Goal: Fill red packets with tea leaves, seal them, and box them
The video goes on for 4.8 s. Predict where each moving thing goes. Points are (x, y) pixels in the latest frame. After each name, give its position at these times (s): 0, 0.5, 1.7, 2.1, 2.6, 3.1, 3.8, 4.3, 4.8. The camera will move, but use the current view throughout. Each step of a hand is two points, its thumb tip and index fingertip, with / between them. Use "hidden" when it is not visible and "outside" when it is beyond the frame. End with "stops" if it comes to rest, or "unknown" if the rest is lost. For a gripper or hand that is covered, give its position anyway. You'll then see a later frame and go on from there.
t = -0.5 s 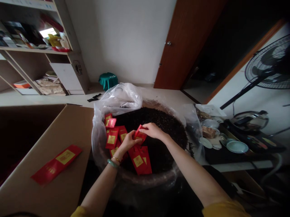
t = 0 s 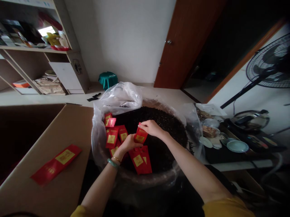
left hand: (143, 146)/(141, 141) (143, 140)/(140, 136) (145, 147)/(141, 145) (143, 144)/(139, 145) (142, 146)/(138, 147) (144, 139)/(142, 135) (141, 138)/(138, 140) (140, 138)/(137, 141) (142, 142)/(138, 144)
right hand: (138, 125)/(141, 131) (141, 118)/(139, 120) (139, 124)/(146, 128) (140, 125)/(145, 127) (148, 129)/(147, 130) (143, 128)/(140, 122) (143, 135)/(140, 129) (142, 132)/(137, 129) (140, 136)/(139, 136)

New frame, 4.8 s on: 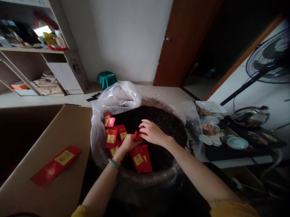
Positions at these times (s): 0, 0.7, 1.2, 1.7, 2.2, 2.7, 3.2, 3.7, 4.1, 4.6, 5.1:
right hand: (139, 135)/(138, 136) (141, 134)/(141, 134) (140, 137)/(142, 140) (140, 133)/(139, 136) (138, 136)/(135, 132) (135, 133)/(136, 130) (135, 130)/(138, 127) (137, 130)/(137, 128) (140, 128)/(140, 129) (149, 132)/(148, 125) (149, 131)/(145, 124)

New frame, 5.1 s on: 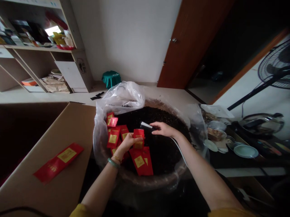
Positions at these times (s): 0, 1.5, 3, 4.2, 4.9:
red tea packet with gold label: (139, 137) (140, 143) (139, 142) (125, 121) (130, 126)
black corded handheld heat sealer: (151, 127) (145, 133) (154, 128) (154, 134) (154, 134)
left hand: (144, 139)/(144, 138) (145, 143)/(145, 140) (141, 133)/(140, 135) (135, 135)/(137, 135) unknown
right hand: (152, 133)/(148, 125) (147, 136)/(143, 132) (155, 133)/(154, 125) (129, 125)/(129, 123) (139, 153)/(135, 148)

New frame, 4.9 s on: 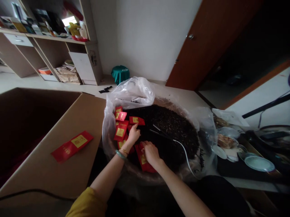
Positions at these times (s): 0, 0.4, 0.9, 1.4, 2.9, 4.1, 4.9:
red tea packet with gold label: hidden (145, 147) (152, 137) (149, 139) (150, 142) (149, 135) (142, 125)
right hand: (144, 148)/(140, 143) (146, 147)/(142, 142) (157, 137)/(156, 129) (156, 136)/(153, 131) (151, 137)/(148, 142) (150, 127)/(145, 135) (151, 134)/(152, 123)

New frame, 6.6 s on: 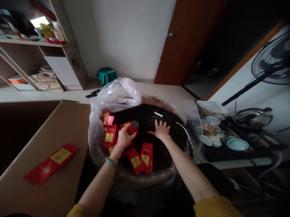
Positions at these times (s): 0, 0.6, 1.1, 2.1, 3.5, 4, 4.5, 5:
right hand: (148, 132)/(155, 120) (144, 143)/(144, 130) (144, 139)/(140, 135) (140, 128)/(135, 123) (140, 143)/(139, 136) (143, 127)/(140, 122) (139, 129)/(135, 125) (138, 136)/(132, 125)

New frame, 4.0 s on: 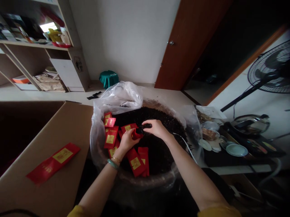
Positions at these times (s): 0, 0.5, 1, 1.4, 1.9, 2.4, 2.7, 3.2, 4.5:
red tea packet with gold label: (137, 134) (136, 134) (136, 135) (140, 138) (139, 139) (139, 140) (139, 139) (138, 139) (136, 137)
left hand: (139, 138)/(136, 129) (139, 138)/(136, 129) (138, 138)/(135, 127) (140, 143)/(139, 133) (141, 144)/(139, 136) (141, 145)/(140, 139) (141, 144)/(138, 141) (142, 136)/(141, 137) (141, 137)/(140, 135)
right hand: (144, 130)/(141, 125) (140, 131)/(136, 127) (139, 138)/(134, 127) (147, 131)/(143, 131) (145, 139)/(143, 139) (138, 146)/(140, 143) (140, 144)/(138, 139) (141, 135)/(140, 127) (155, 128)/(156, 120)

